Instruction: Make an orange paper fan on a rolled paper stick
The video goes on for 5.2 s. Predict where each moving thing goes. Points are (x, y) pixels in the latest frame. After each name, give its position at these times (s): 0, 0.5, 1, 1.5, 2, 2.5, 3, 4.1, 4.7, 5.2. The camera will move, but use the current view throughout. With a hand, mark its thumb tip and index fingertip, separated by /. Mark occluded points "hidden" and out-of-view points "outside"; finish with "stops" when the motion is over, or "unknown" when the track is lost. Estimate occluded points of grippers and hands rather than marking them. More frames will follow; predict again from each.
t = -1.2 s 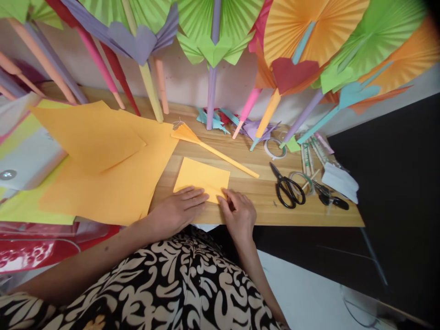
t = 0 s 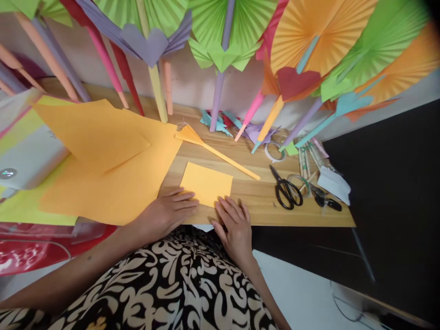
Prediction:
small folded orange paper square: (206, 184) (220, 193) (213, 191) (215, 190) (213, 192) (208, 188) (223, 178) (200, 149) stops
left hand: (188, 216)/(202, 212) (177, 182)/(181, 161) (206, 189)/(208, 191) (205, 184)/(208, 184) (205, 183)/(207, 188) (199, 179)/(198, 186) (199, 185)/(197, 195) (194, 150)/(198, 151) (196, 156)/(203, 152) (197, 155)/(202, 151)
right hand: (214, 218)/(214, 203) (243, 212)/(239, 215) (232, 201)/(227, 202) (232, 194)/(227, 203) (229, 193)/(227, 204) (226, 196)/(224, 207) (248, 176)/(242, 175) (215, 141)/(213, 140) (214, 141)/(211, 142) (223, 138)/(218, 141)

